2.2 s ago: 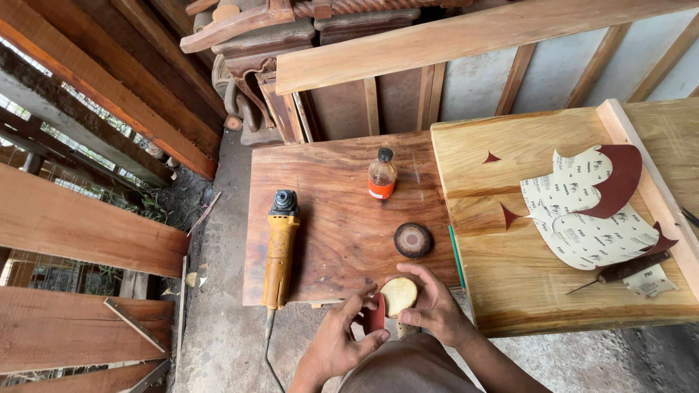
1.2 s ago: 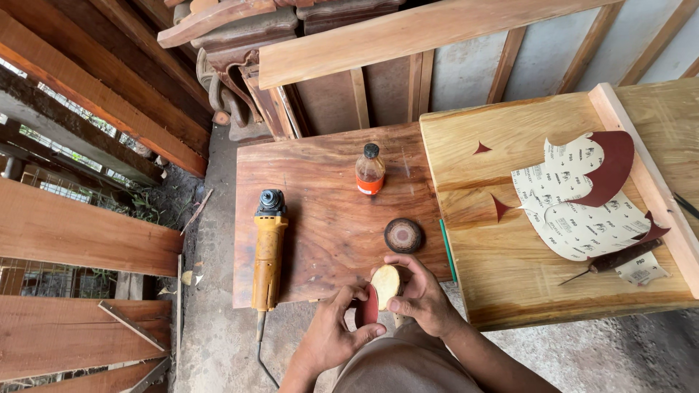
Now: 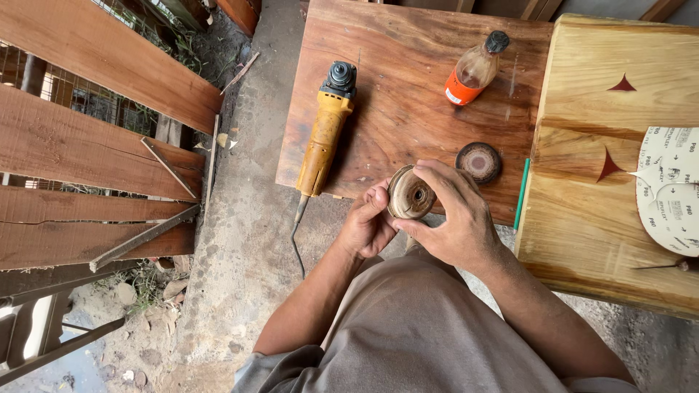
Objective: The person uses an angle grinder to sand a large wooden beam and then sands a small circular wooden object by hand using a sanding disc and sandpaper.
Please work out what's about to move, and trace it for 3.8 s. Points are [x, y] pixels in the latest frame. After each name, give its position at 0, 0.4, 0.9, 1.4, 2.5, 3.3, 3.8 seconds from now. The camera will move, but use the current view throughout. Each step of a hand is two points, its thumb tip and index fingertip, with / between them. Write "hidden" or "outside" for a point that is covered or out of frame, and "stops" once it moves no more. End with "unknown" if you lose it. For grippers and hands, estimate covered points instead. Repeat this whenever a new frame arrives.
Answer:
pale round backing pad: [412, 193] [412, 194] [411, 197] [405, 182] [412, 219] [505, 318] outside
left hand: [378, 187]/[409, 175] [380, 187]/[412, 177] [380, 191]/[411, 181] [382, 186]/[402, 183] [402, 224]/[420, 207] [508, 330]/[520, 315] outside
right hand: [397, 224]/[418, 166] [398, 225]/[421, 169] [396, 227]/[419, 173] [433, 200]/[445, 163] [422, 235]/[421, 227] [502, 335]/[511, 316] outside

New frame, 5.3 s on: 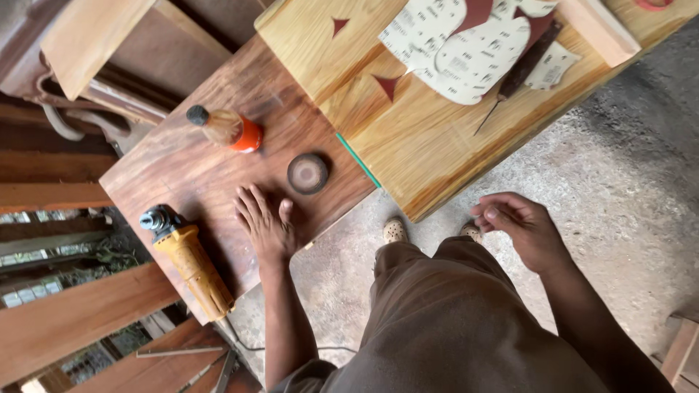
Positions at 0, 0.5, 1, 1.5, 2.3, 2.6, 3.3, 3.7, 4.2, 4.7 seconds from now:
dark worn round sanding pad: [307, 174] [305, 167] [357, 183] [675, 193] outside outside outside outside outside outside
left hand: [289, 202]/[248, 186] [327, 186]/[288, 157] [379, 203]/[349, 154] [632, 222]/[620, 169] outside outside outside outside outside outside
right hand: [491, 209]/[481, 202] [503, 216]/[496, 206] [502, 230]/[499, 218] [598, 238]/[597, 197] outside outside outside outside outside outside

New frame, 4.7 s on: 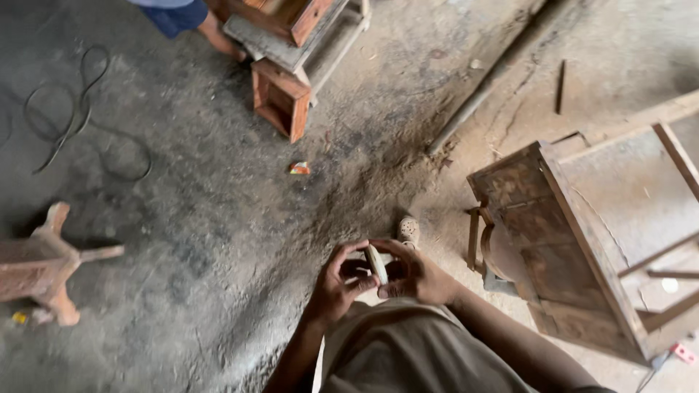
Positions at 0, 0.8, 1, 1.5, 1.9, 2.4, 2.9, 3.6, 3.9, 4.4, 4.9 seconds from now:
dark worn round sanding pad: [376, 265] [383, 192] [381, 193] [390, 209] [367, 185] [289, 227] [217, 264] [95, 320] [23, 359] outside outside
left hand: [375, 278]/[365, 245] [387, 207]/[369, 184] [376, 209]/[371, 192] [365, 213]/[371, 208] [378, 200]/[345, 179] [298, 252]/[250, 245] [208, 284]/[169, 281] [86, 325]/[52, 337] outside outside outside
right hand: [379, 294]/[368, 244] [393, 217]/[374, 172] [386, 215]/[370, 172] [397, 213]/[388, 197] [371, 184]/[368, 173] [302, 212]/[293, 207] [223, 245]/[221, 237] [102, 308]/[109, 302] [32, 333]/[45, 328] outside outside

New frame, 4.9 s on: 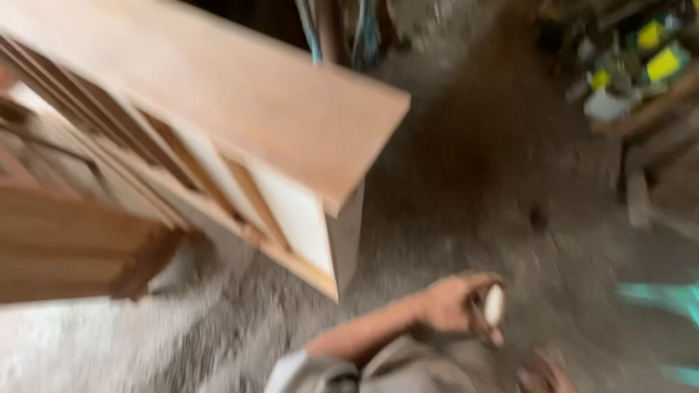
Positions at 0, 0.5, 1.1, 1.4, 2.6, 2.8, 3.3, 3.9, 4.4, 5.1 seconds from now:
dark worn round sanding pad: [493, 305] [480, 139] outside outside outside outside outside outside outside outside
left hand: [492, 343]/[500, 283] [505, 147]/[476, 129] outside outside outside outside outside outside outside outside
right hand: [511, 347]/[525, 335] [564, 169]/[562, 159] [508, 20]/[503, 17] outside outside outside outside outside outside outside

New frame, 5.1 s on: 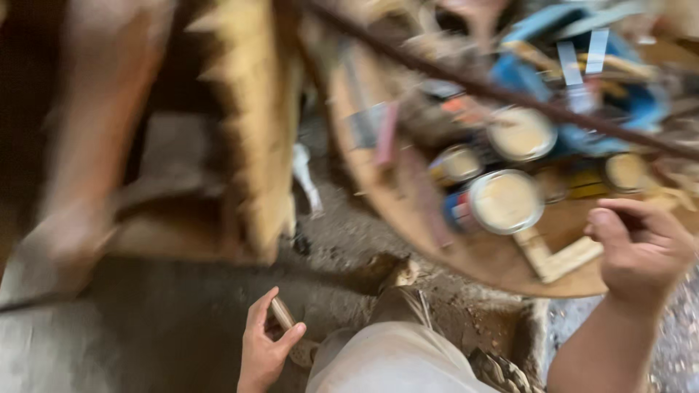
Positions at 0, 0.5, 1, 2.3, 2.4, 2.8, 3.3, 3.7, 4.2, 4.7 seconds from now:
dark worn round sanding pad: [282, 314] outside outside outside outside outside outside outside outside outside
left hand: [300, 327]/[276, 292] outside outside outside outside outside outside outside outside outside
right hand: [596, 213]/[601, 207] outside/[194, 387] [52, 392]/[45, 379] outside outside outside outside outside outside outside

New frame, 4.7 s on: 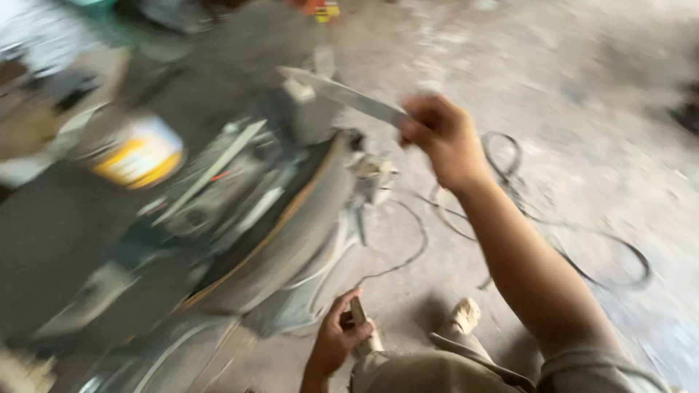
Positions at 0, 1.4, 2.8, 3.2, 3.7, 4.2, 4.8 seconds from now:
dark worn round sanding pad: [357, 314] outside outside outside outside outside outside
pointed steel knife: [360, 103] outside outside outside outside outside outside
left hand: [370, 321]/[360, 289] outside outside outside outside outside outside
right hand: [411, 131]/[410, 120] outside outside outside outside outside outside

